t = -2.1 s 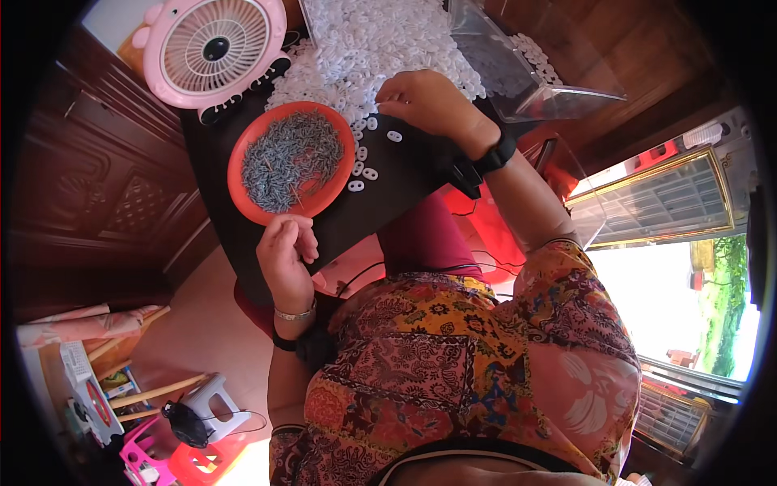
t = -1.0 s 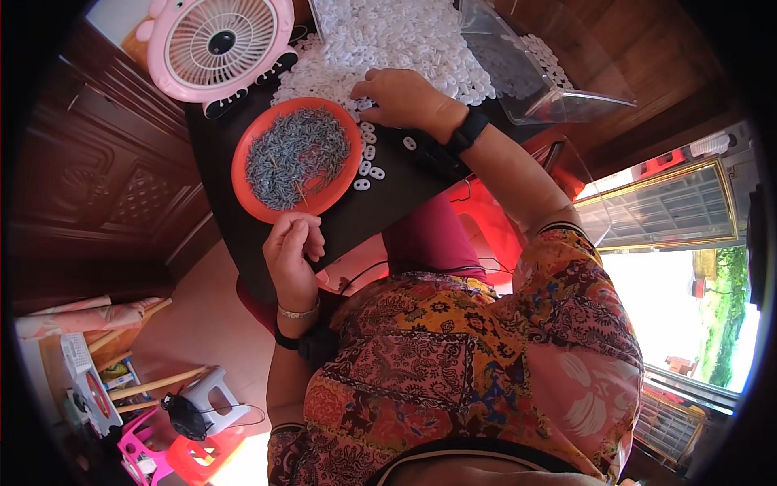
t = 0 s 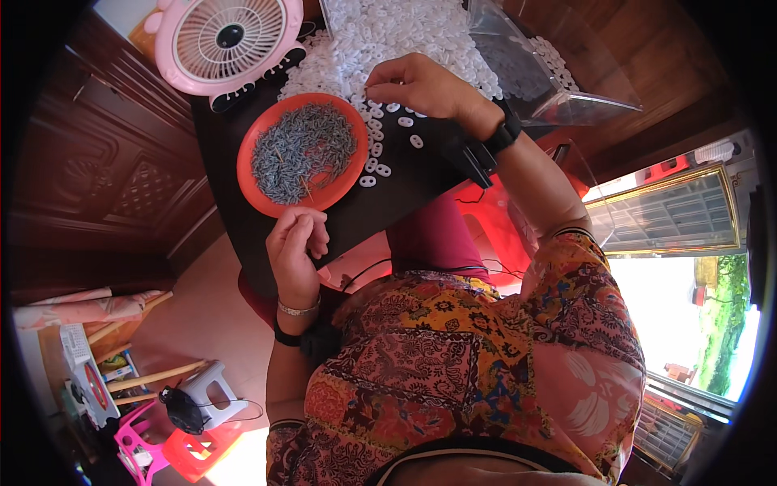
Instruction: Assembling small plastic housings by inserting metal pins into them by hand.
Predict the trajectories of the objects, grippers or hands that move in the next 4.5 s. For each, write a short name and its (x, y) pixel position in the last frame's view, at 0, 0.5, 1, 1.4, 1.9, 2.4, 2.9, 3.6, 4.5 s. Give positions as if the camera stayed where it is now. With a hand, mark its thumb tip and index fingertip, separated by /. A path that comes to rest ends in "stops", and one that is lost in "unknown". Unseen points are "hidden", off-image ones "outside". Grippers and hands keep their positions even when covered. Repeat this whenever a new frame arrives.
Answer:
small white plastic insert: (365, 96) (310, 200) (293, 206) (281, 211) (280, 211) (286, 207) (293, 199) (292, 180) (283, 168)
left hand: (303, 215)/(320, 218) (303, 201)/(327, 210) (301, 214)/(316, 220) (276, 213)/(288, 219) (276, 213)/(288, 218) (283, 209)/(295, 218) (291, 201)/(298, 205) (285, 182)/(298, 185) (281, 170)/(290, 176)
right hand: (373, 98)/(371, 97) (340, 200)/(324, 190) (329, 221)/(315, 211) (313, 181)/(301, 170) (308, 149)/(312, 139) (311, 155)/(315, 155) (297, 160)/(307, 166) (299, 175)/(308, 177) (309, 157)/(312, 152)

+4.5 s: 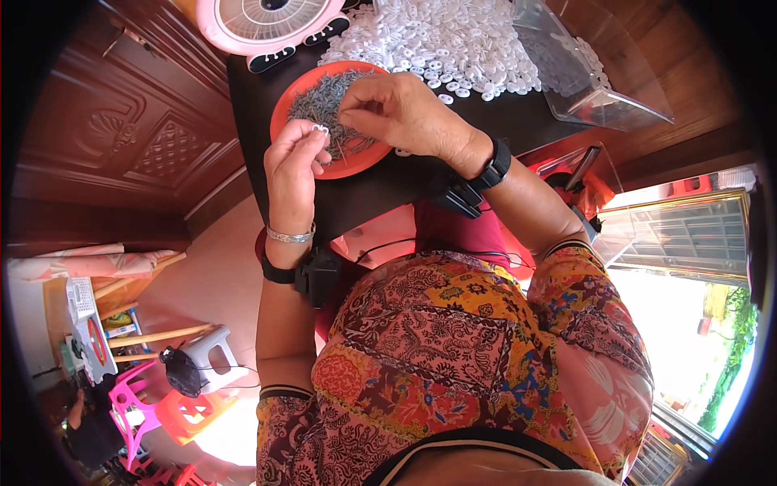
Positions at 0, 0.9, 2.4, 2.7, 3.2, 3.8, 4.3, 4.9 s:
small white plastic insert: (321, 129) (337, 148) (341, 168) (350, 170) (367, 173) (332, 168) (340, 169) (341, 166)
white oval two-hole housing: (455, 119) (455, 119) (455, 119) (433, 123) (381, 135) (344, 151) stops
thin metal pin: hidden (336, 142) (342, 161) (353, 163) (367, 167) hidden hidden hidden
left hand: (318, 130)/(326, 137) (334, 151)/(341, 163) (338, 170)/(347, 178) (345, 171)/(354, 180) (358, 171)/(373, 173) (325, 170)/(341, 169) (334, 169)/(344, 174) (335, 165)/(347, 169)
right hand: (348, 120)/(351, 116) (348, 143)/(346, 142) (438, 94)/(439, 86) (453, 113)/(455, 102) (382, 126)/(372, 124) (351, 154)/(346, 146) (352, 155)/(344, 146) (352, 175)/(347, 154)

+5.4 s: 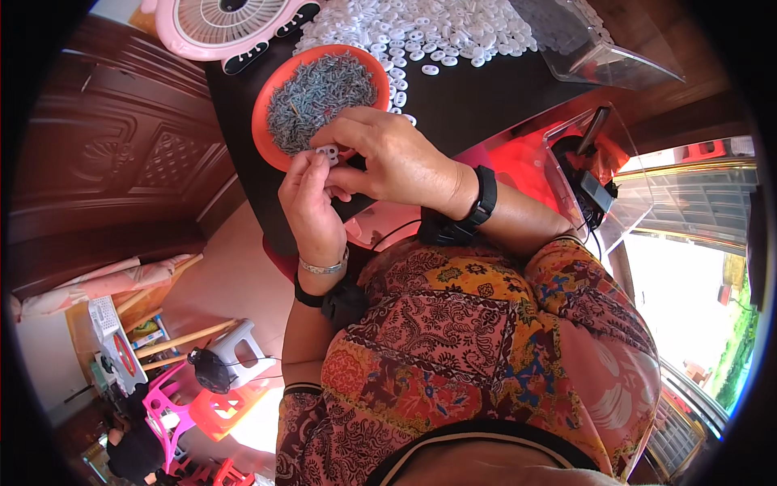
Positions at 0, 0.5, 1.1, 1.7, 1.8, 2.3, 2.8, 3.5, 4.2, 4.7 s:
left hand: (313, 154)/(335, 158) (307, 166)/(330, 165) (307, 172)/(331, 171) (299, 170)/(326, 162) (300, 171)/(325, 163) (312, 171)/(337, 166) (318, 170)/(343, 169) (316, 166)/(341, 166) (262, 145)/(283, 131) (269, 157)/(290, 146)
right hand: (332, 173)/(322, 143) (329, 190)/(320, 163) (329, 190)/(325, 171) outside outside (418, 44)/(409, 40) (403, 53)/(400, 45) (407, 42)/(399, 41) (345, 83)/(338, 78) (342, 128)/(340, 119)

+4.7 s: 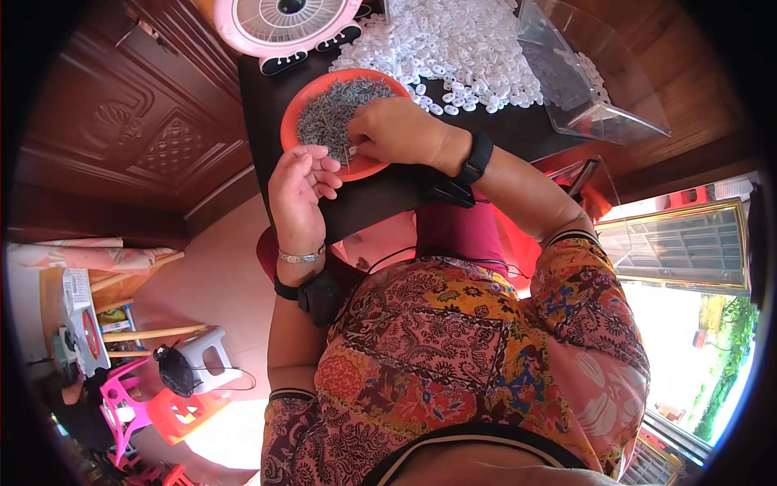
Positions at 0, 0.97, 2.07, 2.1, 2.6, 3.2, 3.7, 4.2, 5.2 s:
small white plastic insert: (352, 151) (338, 147) (327, 150) (326, 150) (307, 164) (314, 164) (319, 165) (316, 162) (312, 157)
left hand: (299, 157)/(320, 152) (334, 150)/(345, 160) (325, 152)/(333, 161) (324, 152)/(333, 160) (300, 165)/(312, 174) (309, 166)/(319, 176) (314, 165)/(324, 176) unknown
right hand: (364, 147)/(364, 139) (354, 155)/(354, 151) (343, 152)/(343, 149) (341, 153)/(342, 148) (344, 136)/(340, 130) (337, 144)/(336, 136) (344, 139)/(342, 131) (341, 126)/(344, 120) (369, 136)/(370, 132)

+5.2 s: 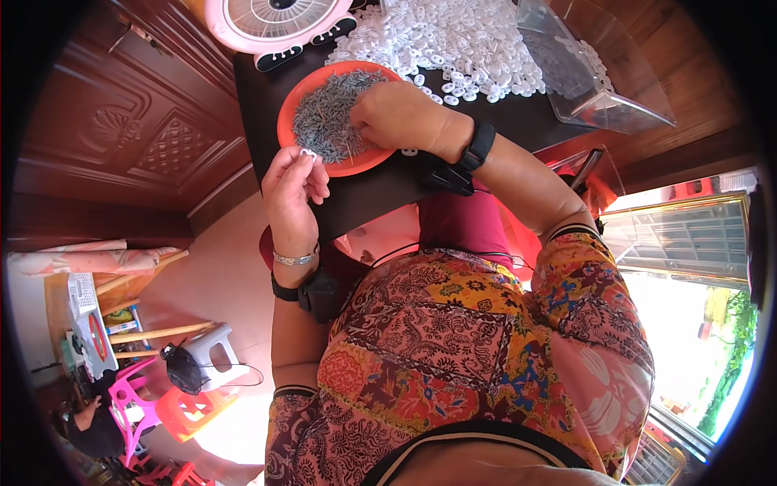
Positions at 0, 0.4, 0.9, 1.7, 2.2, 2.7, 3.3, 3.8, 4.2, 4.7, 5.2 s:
small white plastic insert: (308, 153) (315, 152) (333, 146) (336, 151) (337, 152) (338, 153) (337, 152) (336, 152) (341, 154) (328, 161) (328, 167)
white oval two-hole housing: hidden hidden hidden (369, 103) (369, 103) (369, 103) (369, 103) (369, 103) (369, 103) (369, 103) (354, 111)
thin metal pin: hidden hidden (340, 124) (333, 145) (335, 147) (338, 147) (338, 146) (338, 145) (335, 150) (332, 155) (331, 156)
left hand: (301, 155)/(315, 161) (309, 155)/(321, 164) (329, 147)/(340, 156) (333, 154)/(344, 163) (336, 152)/(346, 163) (336, 153)/(346, 162) (344, 156)/(354, 165) (333, 153)/(344, 162) (340, 156)/(351, 164) (324, 163)/(337, 170) (324, 168)/(334, 177)
right hand: (367, 129)/(369, 125) (358, 115)/(358, 114) (344, 121)/(347, 131) (339, 139)/(338, 145) (339, 139)/(341, 149) (343, 138)/(345, 149) (347, 148)/(357, 152) (348, 131)/(343, 131) (349, 148)/(350, 144) (365, 98)/(372, 93) (365, 104)/(370, 96)

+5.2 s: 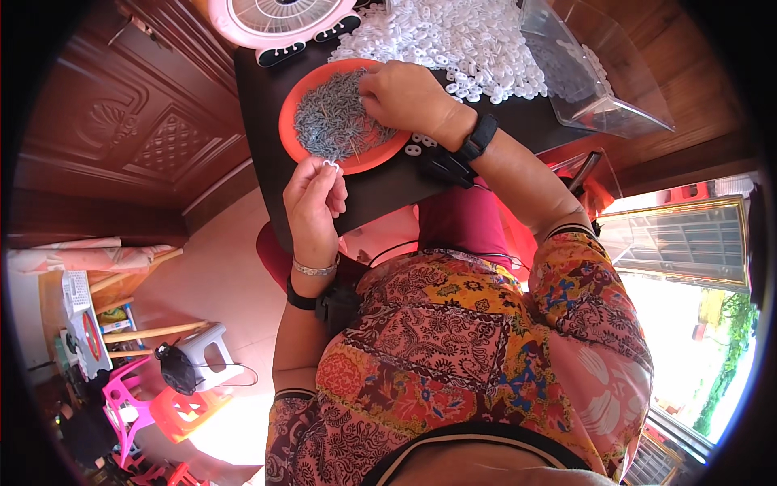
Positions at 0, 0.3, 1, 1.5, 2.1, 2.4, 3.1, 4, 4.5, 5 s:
white oval two-hole housing: (360, 108) (351, 112) (340, 141) (342, 139) (342, 150) (344, 149) (352, 160) (423, 130) (609, 17) hidden
left hand: (327, 165)/(337, 175) (325, 160)/(340, 166) (323, 154)/(339, 155) (332, 159)/(342, 161) (332, 158)/(344, 161) (331, 157)/(348, 158) (328, 156)/(349, 165) (382, 129)/(397, 144) (288, 111)/(313, 126) (267, 127)/(293, 141)
right hand: (368, 102)/(373, 94) (356, 112)/(353, 111) (350, 140)/(348, 135) (353, 138)/(346, 131) (352, 158)/(344, 144) (351, 169)/(345, 144) (350, 177)/(342, 152) (408, 156)/(401, 135) (593, 20)/(605, 5) (432, 81)/(435, 71)

